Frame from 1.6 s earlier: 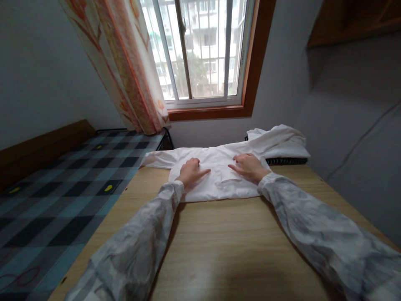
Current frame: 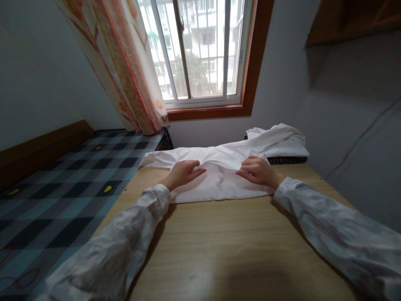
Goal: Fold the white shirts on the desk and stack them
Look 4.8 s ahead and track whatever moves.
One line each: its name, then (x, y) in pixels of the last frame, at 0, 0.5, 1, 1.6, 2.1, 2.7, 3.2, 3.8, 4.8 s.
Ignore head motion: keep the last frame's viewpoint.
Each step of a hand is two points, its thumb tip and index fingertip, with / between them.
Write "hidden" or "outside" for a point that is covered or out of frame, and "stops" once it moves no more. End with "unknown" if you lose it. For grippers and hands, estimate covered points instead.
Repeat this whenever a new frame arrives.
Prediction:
white long-sleeved shirt: (219, 171) (218, 179) (220, 187) (218, 189) (222, 198) (224, 205) stops
left hand: (205, 170)/(196, 174) (200, 227)/(198, 223) (176, 178)/(166, 183) (176, 171)/(173, 175) (174, 190)/(170, 192) (179, 212)/(162, 206) (220, 216)/(219, 190) (231, 213)/(227, 186) (190, 189)/(187, 178)
right hand: (236, 174)/(246, 179) (254, 216)/(258, 210) (262, 169)/(270, 167) (259, 168)/(261, 172) (269, 187)/(273, 188) (283, 214)/(286, 204) (235, 202)/(233, 183) (238, 195)/(239, 177) (233, 184)/(233, 171)

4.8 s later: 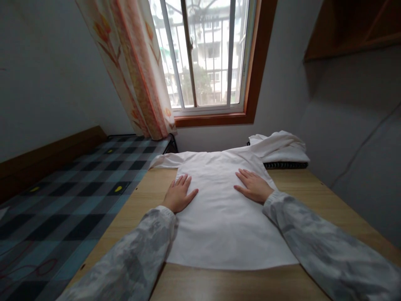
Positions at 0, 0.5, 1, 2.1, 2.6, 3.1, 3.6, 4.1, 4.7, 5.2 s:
white long-sleeved shirt: (219, 196) (218, 194) (218, 194) hidden (215, 197) (218, 202) (220, 203) (219, 202) (211, 201) (204, 201)
left hand: (196, 190)/(193, 179) (165, 156)/(164, 160) (144, 164)/(144, 166) unknown
right hand: (236, 186)/(236, 174) (236, 186)/(234, 174) (236, 185)/(235, 174) (226, 175)/(226, 174) (205, 166)/(207, 167) (220, 166)/(223, 168) (228, 172)/(231, 175) (229, 174)/(234, 173) (199, 158)/(200, 156) (185, 155)/(190, 157)

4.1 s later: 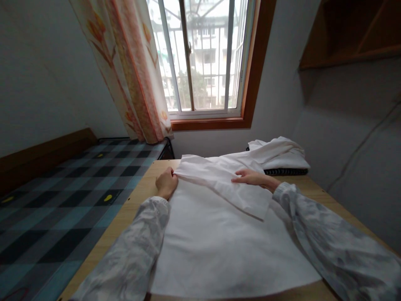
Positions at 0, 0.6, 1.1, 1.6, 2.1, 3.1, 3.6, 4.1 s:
white long-sleeved shirt: (221, 213) (211, 212) (203, 211) (200, 214) (217, 210) (219, 219) (220, 216) (220, 216)
left hand: (174, 173)/(174, 175) (172, 172)/(176, 173) (176, 175)/(176, 176) (171, 176)/(173, 177) (181, 177)/(185, 170) (189, 179)/(184, 178) (193, 167)/(186, 161) (189, 162)/(180, 156)
right hand: (230, 182)/(234, 180) (198, 164)/(199, 161) (183, 161)/(188, 163) (186, 160)/(185, 156) (214, 186)/(209, 174) (230, 200)/(228, 184) (230, 202)/(228, 185) unknown

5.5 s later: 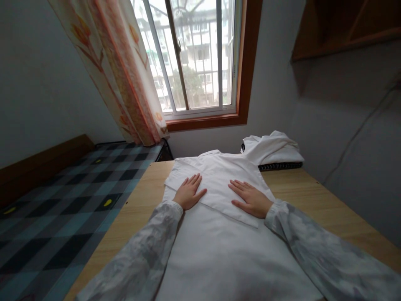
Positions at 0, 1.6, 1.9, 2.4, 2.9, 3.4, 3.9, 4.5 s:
left hand: (206, 189)/(203, 176) (193, 185)/(189, 175) (193, 186)/(189, 175) (189, 179)/(187, 170) (206, 186)/(207, 170) (193, 191)/(191, 187) (185, 213)/(184, 209) (241, 159)/(230, 164)
right hand: (232, 201)/(226, 184) (268, 138)/(275, 133) (236, 176)/(225, 168) (235, 187)/(228, 185) (238, 188)/(234, 186) (242, 184)/(241, 184) (252, 181)/(247, 183) (250, 182)/(246, 182)

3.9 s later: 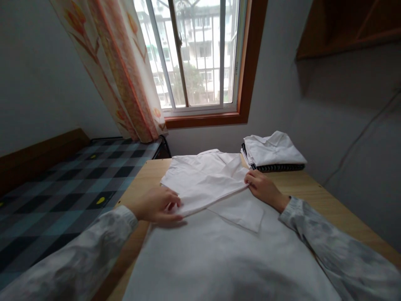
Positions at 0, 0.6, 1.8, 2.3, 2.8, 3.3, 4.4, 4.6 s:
left hand: (181, 215)/(179, 211) (242, 160)/(230, 165) (235, 153)/(234, 157) (206, 158)/(203, 157) (171, 170)/(168, 175) (176, 171)/(171, 169) (166, 178)/(164, 174) (164, 178)/(163, 177)
right hand: (252, 183)/(247, 185) (250, 184)/(246, 184) (256, 176)/(254, 175) (255, 173)/(256, 174) (255, 175)/(257, 176) (252, 175)/(251, 170) (231, 170)/(231, 163) (228, 168)/(233, 160)

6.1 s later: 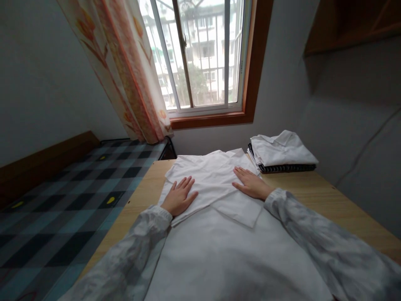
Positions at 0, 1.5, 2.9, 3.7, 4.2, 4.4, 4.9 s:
left hand: (196, 193)/(196, 181) (208, 206)/(212, 187) (203, 203)/(204, 186) (201, 202)/(200, 184) (183, 188)/(175, 177) (192, 181)/(184, 168) (197, 180)/(191, 170)
right hand: (233, 184)/(233, 171) (242, 181)/(242, 170) (261, 173)/(262, 174) (227, 200)/(226, 182) (248, 190)/(249, 174) stops

